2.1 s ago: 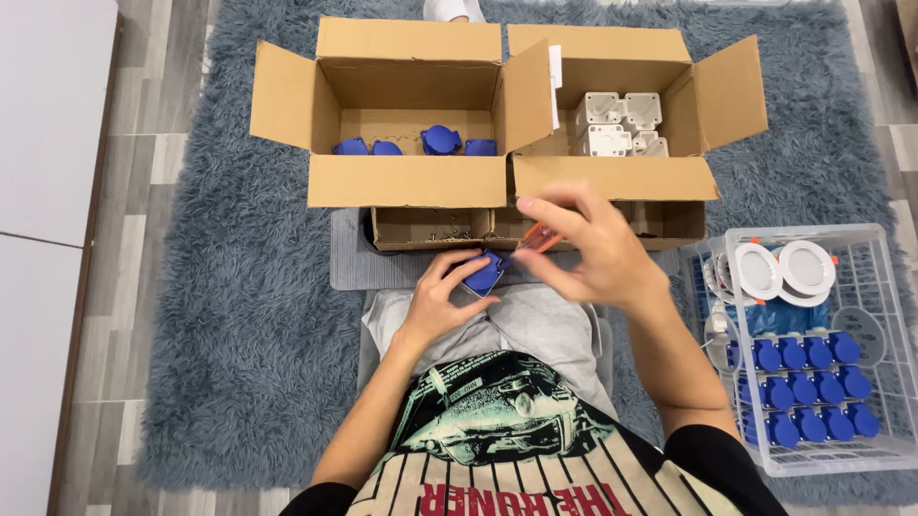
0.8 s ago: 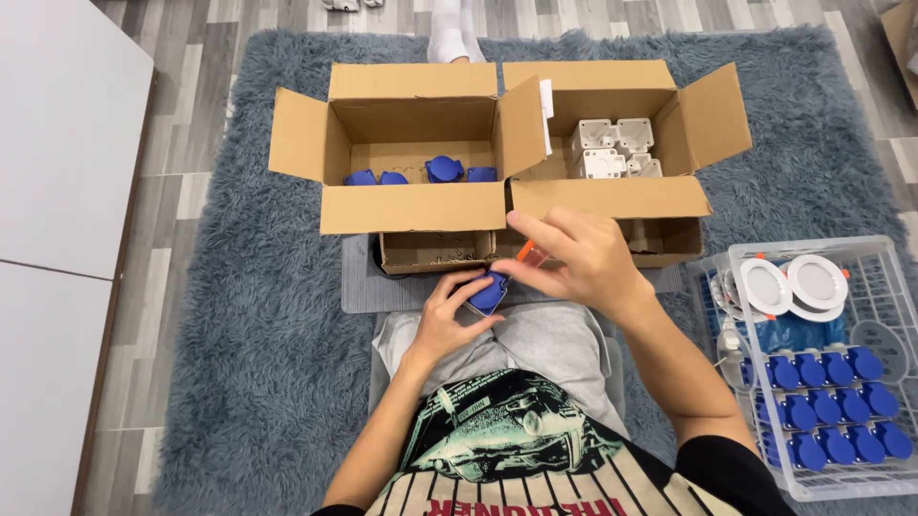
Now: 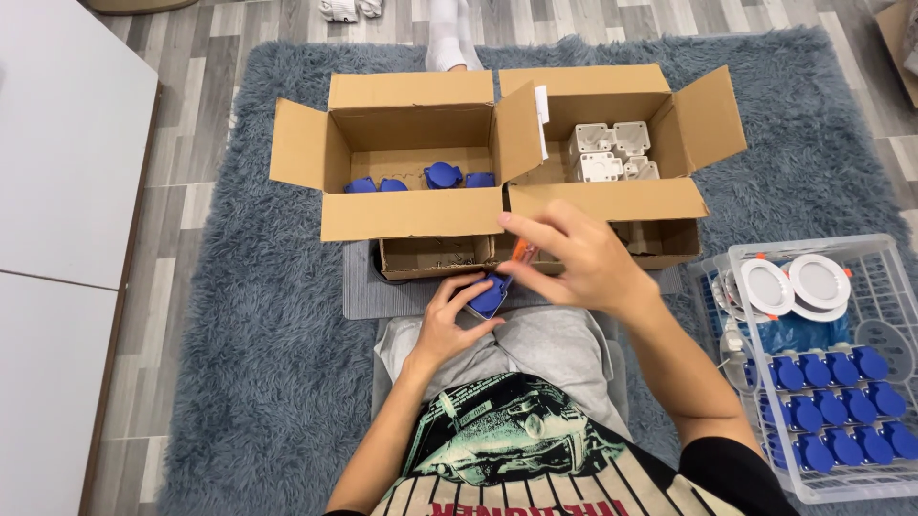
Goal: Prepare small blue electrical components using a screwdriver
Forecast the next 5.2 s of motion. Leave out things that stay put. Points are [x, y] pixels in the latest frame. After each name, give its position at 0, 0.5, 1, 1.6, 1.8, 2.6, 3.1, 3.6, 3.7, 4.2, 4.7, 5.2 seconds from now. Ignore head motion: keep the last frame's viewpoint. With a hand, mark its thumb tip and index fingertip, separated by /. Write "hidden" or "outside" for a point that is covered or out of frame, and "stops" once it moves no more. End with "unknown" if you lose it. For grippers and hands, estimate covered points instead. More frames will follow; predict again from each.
orange-handled screwdriver: [521, 255] [530, 262] [530, 264] [532, 270] [527, 269] [527, 263] [525, 274] [525, 262] [527, 273] [527, 269] [533, 264] [527, 269]
right hand: [504, 264]/[495, 217] [500, 257]/[501, 220] [535, 274]/[511, 241] [548, 267]/[507, 244] [534, 279]/[509, 252] [516, 272]/[506, 231] [530, 279]/[501, 254] [532, 274]/[502, 235] [539, 276]/[504, 251] [527, 283]/[507, 245] [508, 264]/[515, 224] [522, 276]/[520, 232]

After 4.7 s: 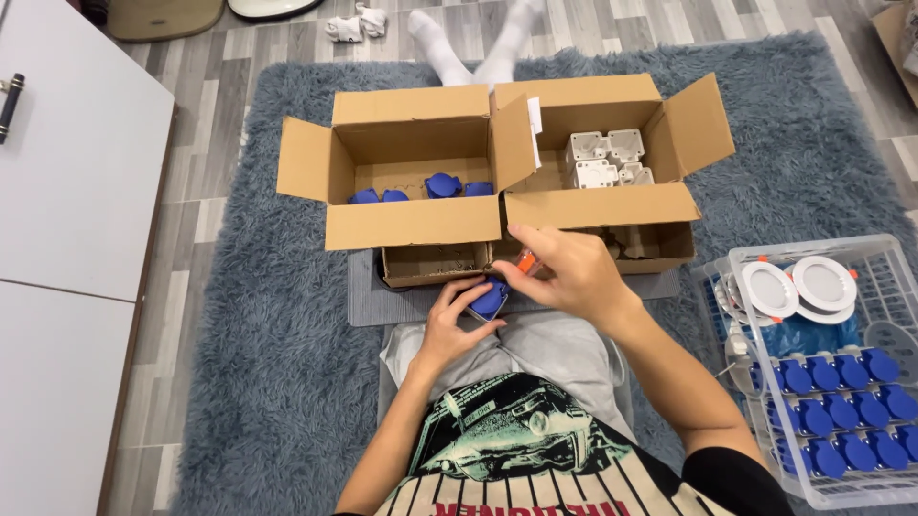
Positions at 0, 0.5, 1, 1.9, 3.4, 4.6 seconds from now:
orange-handled screwdriver: [525, 264] [519, 269] [528, 260] [502, 256] [566, 267] [566, 275]
small metal screw: hidden hidden hidden hidden [449, 283] [451, 303]
left hand: [504, 323]/[490, 286] [498, 323]/[485, 285] [497, 324]/[485, 287] [504, 324]/[491, 285] [439, 296]/[437, 273] [448, 311]/[442, 305]
right hand: [502, 265]/[506, 225] [516, 276]/[511, 233] [516, 270]/[536, 229] [492, 262]/[510, 242] [619, 259]/[641, 238] [620, 263]/[639, 242]

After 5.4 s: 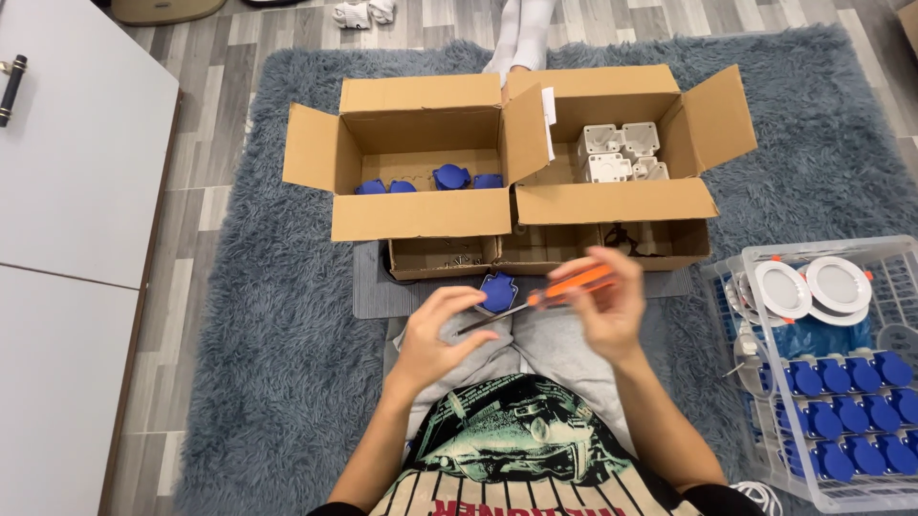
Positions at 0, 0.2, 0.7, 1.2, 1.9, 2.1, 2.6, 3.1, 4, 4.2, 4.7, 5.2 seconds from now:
orange-handled screwdriver: [545, 295] [515, 305] [452, 317] [420, 283] [438, 266] [438, 266] [447, 272] [452, 283] [461, 293] stops
left hand: [495, 333]/[485, 296] [509, 334]/[507, 299] [463, 329]/[444, 286] [426, 292]/[370, 251] [443, 275]/[397, 234] [444, 275]/[400, 235] [455, 283]/[421, 244] [465, 289]/[446, 257] [469, 295]/[467, 260] [446, 291]/[468, 259] [471, 309]/[477, 268] [485, 304]/[472, 261]
right hand: [565, 285]/[592, 247] [492, 322]/[508, 280] [494, 315]/[505, 272] [480, 309]/[497, 285] [485, 309]/[506, 289] [487, 316]/[503, 299] stops

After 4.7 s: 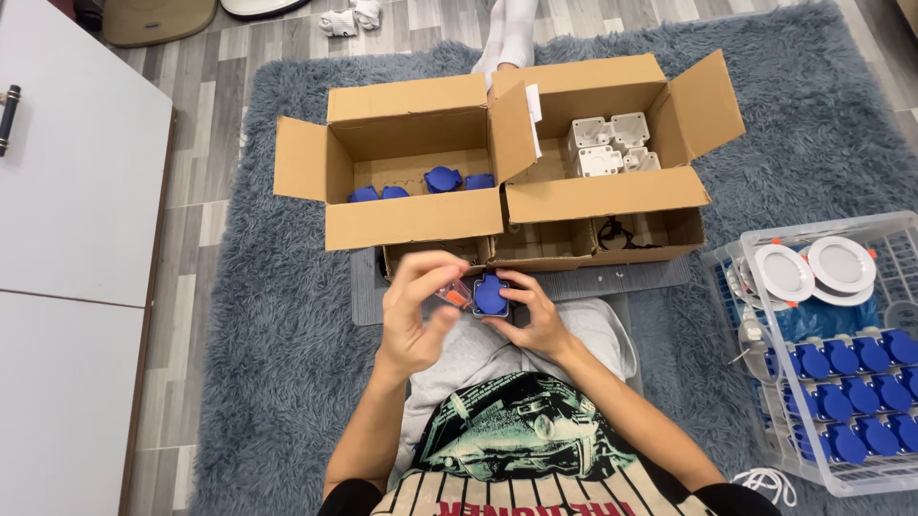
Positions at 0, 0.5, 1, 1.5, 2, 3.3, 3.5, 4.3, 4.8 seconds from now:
left hand: [458, 308]/[462, 267] [474, 302]/[457, 261] [469, 298]/[455, 254] [462, 288]/[452, 250] [453, 289]/[451, 248] [439, 293]/[454, 257] [466, 305]/[452, 260] [459, 301]/[449, 263] [441, 296]/[447, 261]

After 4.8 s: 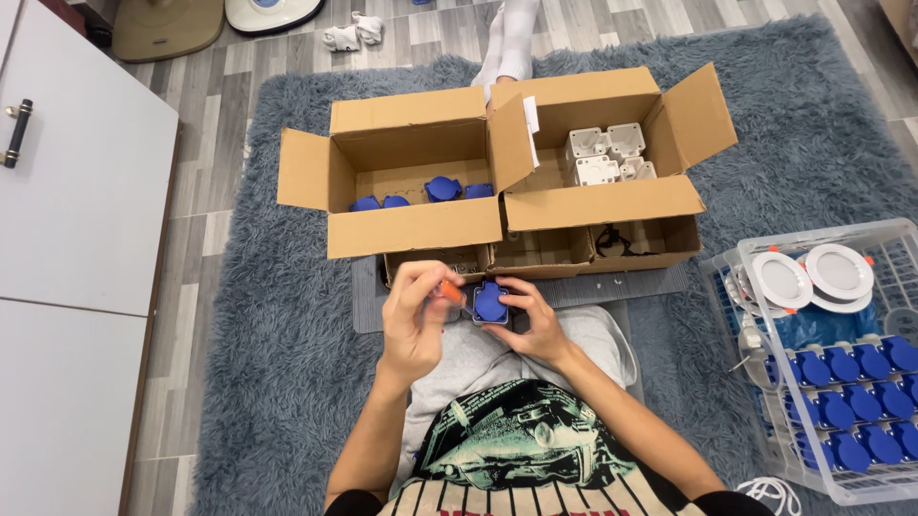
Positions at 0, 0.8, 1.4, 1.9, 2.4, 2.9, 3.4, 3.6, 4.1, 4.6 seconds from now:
orange-handled screwdriver: [452, 294] [454, 292] [360, 277] [431, 257] [410, 261] [405, 315] [411, 316] [411, 317] [408, 312] [395, 318]
small metal screw: hidden hidden hidden hidden hidden [511, 320] [514, 324] [518, 328] [499, 335] [475, 337]
left hand: [442, 301]/[448, 266] [467, 306]/[441, 252] [381, 271]/[284, 263] [440, 257]/[402, 242] [415, 261]/[365, 248] [398, 313]/[306, 289] [408, 317]/[320, 288] [409, 316]/[322, 286] [407, 314]/[323, 276] [392, 325]/[319, 283]
right hand: [485, 321]/[500, 298] [487, 321]/[502, 296] [491, 318]/[505, 294] [489, 320]/[503, 294] [489, 323]/[502, 295] [509, 328]/[500, 313] [518, 331]/[519, 324] [516, 334]/[524, 326] [489, 346]/[496, 330] [509, 323]/[486, 314]

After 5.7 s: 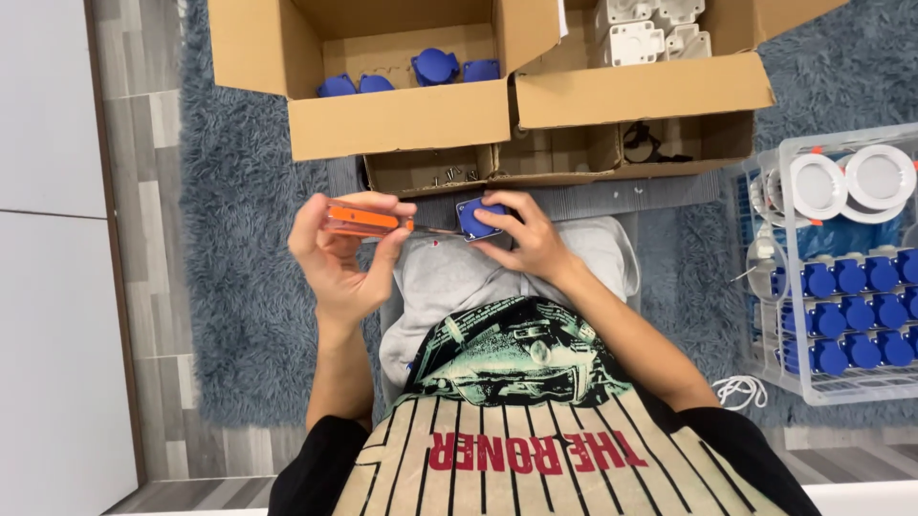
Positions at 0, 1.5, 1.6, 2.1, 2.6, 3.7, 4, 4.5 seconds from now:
orange-handled screwdriver: [390, 224] [453, 255] [451, 254] [454, 254] [454, 249] [448, 238] stops
left hand: [401, 231]/[306, 187] [438, 250]/[469, 215] [451, 264]/[468, 215] [456, 274]/[469, 212] [470, 268]/[469, 206] [453, 246]/[460, 198] [467, 266]/[458, 206] [466, 251]/[454, 195]

